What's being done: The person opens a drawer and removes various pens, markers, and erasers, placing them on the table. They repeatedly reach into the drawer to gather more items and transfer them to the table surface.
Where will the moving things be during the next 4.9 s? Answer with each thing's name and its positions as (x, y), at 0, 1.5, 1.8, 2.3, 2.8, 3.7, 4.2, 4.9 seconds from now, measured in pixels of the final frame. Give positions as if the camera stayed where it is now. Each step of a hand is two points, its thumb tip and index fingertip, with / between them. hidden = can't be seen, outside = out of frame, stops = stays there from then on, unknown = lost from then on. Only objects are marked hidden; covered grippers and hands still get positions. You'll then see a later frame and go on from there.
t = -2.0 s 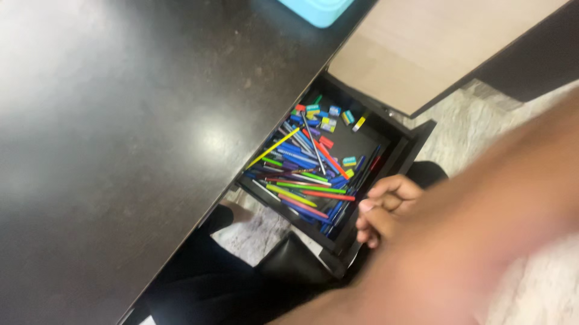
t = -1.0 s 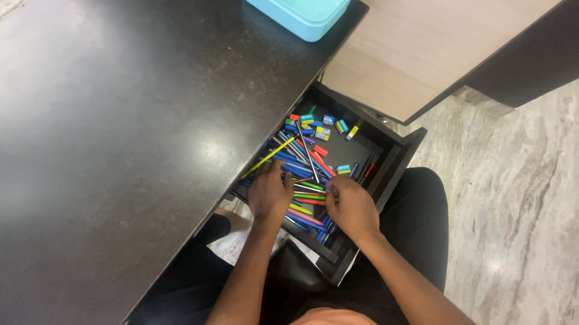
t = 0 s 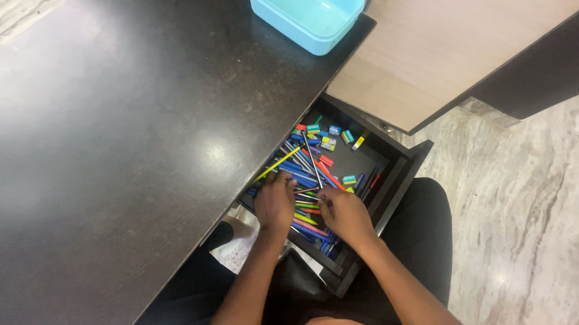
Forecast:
black desk drawer: (333, 191) (333, 191) (333, 191) (333, 191) (333, 191) (315, 173) (310, 168) (327, 182)
bunch of red, orange and blue pens: (309, 181) (302, 175) (299, 174) (302, 182) (297, 182) (298, 197) stops
left hand: (295, 182)/(289, 179) (277, 176)/(277, 161) (282, 180)/(277, 159) (284, 175)/(285, 153) (264, 186)/(271, 173) (336, 246)/(326, 206) (326, 238)/(331, 213) (357, 260)/(360, 241)
right hand: (323, 202)/(321, 196) (310, 202)/(326, 164) (301, 204)/(310, 168) (325, 198)/(322, 190) (293, 221)/(285, 203) (367, 173)/(385, 163) (349, 177)/(376, 156) (363, 211)/(402, 175)

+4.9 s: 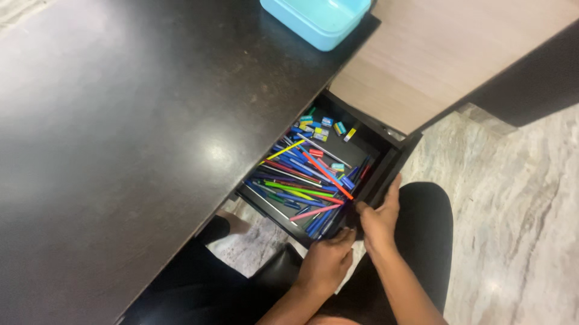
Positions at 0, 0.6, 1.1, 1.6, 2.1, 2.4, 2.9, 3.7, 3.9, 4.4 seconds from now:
bunch of red, orange and blue pens: (312, 172) (312, 172) (315, 179) (315, 177) (313, 175) (313, 174) (313, 171) (329, 168) (337, 171) (353, 169)
left hand: (349, 247)/(353, 229) (322, 200)/(315, 190) (294, 187)/(284, 183) (295, 176)/(288, 173) (293, 172)/(290, 167) (282, 168)/(287, 166) (289, 163)/(289, 158) (310, 162)/(308, 151) (312, 156)/(316, 146) (322, 144)/(332, 133)
right hand: (357, 202)/(396, 169) (365, 185)/(372, 164) (327, 160)/(327, 152) (319, 167)/(320, 155) (316, 167)/(312, 164) (318, 166)/(312, 163) (312, 167)/(309, 160) (322, 169)/(314, 156) (335, 164)/(323, 152) (349, 157)/(338, 139)

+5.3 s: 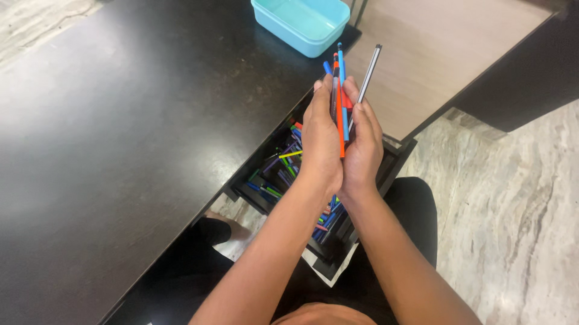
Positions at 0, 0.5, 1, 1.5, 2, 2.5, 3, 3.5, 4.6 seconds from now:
bunch of red, orange and blue pens: (343, 104) (286, 53) (105, 59) outside outside outside (9, 178) (4, 189) (23, 187)
left hand: (318, 85)/(338, 73) (233, 25)/(272, 15) outside/(59, 26) outside outside outside outside outside outside
right hand: (362, 105)/(346, 81) (299, 50)/(283, 25) (79, 46)/(55, 22) outside outside outside outside outside outside

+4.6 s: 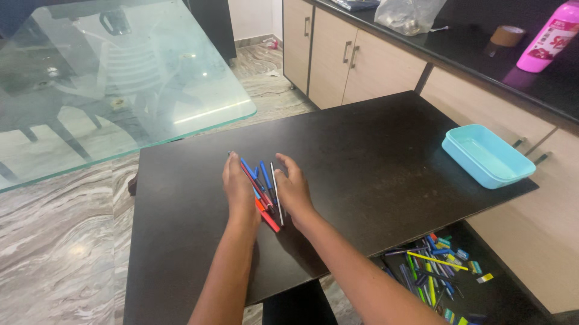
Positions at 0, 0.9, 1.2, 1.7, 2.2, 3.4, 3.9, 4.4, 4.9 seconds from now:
bunch of red, orange and blue pens: (261, 192) (254, 205) stops
bunch of pens, erasers and sharpeners: hidden hidden hidden (476, 313) (476, 313) (474, 299) (471, 285) (476, 290) (474, 295)
left hand: (233, 156)/(235, 152) (372, 154)/(368, 144) (438, 177)/(432, 165) (496, 222)/(488, 209) (462, 253)/(458, 248) (451, 316)/(456, 288) (446, 288)/(450, 268) (458, 280)/(447, 272) (449, 276)/(454, 273)
right hand: (278, 170)/(279, 155) (420, 171)/(411, 159) (480, 193)/(469, 180) (520, 238)/(509, 226) (491, 272)/(481, 263) outside/(462, 285) (477, 292)/(470, 276) (468, 285)/(461, 284) (475, 287)/(459, 284)

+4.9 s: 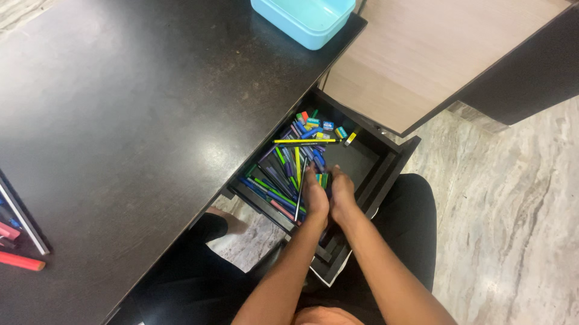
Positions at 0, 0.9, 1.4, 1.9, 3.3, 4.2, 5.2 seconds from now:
bunch of pens, erasers and sharpeners: (326, 183) (338, 181) (343, 174) (347, 154) (77, 83) (8, 141) (25, 195)
left hand: (308, 170)/(316, 162) (323, 168)/(332, 158) (324, 160)/(338, 151) (319, 137)/(343, 126) outside/(70, 48) outside outside
right hand: (337, 166)/(325, 168) (350, 165)/(333, 163) (356, 160)/(338, 156) (365, 137)/(341, 130) (68, 34)/(53, 53) outside (15, 80)/(9, 96)

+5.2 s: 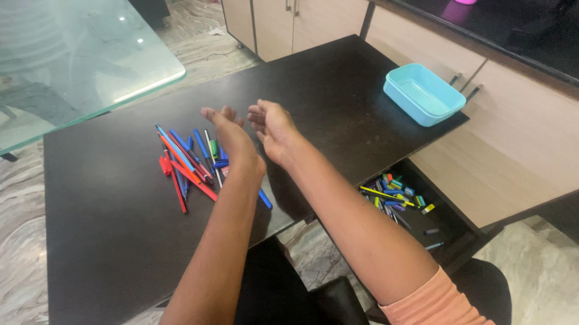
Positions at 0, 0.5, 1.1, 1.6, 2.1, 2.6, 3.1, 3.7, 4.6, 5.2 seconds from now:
few dark blue and red pens: hidden hidden (407, 268) (407, 268) (407, 268) (412, 265) (420, 260) (421, 260) (417, 247) (415, 241)
left hand: (202, 111)/(229, 107) (275, 121)/(304, 104) (372, 157)/(396, 141) (394, 186)/(408, 179) (383, 201)/(385, 204) (393, 217)/(390, 216) (409, 266)/(411, 261) (408, 264)/(409, 264) (417, 271)/(408, 244) (400, 250)/(402, 241)
right hand: (261, 101)/(248, 108) (354, 108)/(331, 105) (454, 160)/(431, 151) (471, 200)/(452, 191) (429, 225)/(425, 219) (426, 254)/(416, 244) (437, 251)/(426, 244) (428, 248)/(424, 244) (423, 245)/(426, 237) (419, 238)/(422, 232)

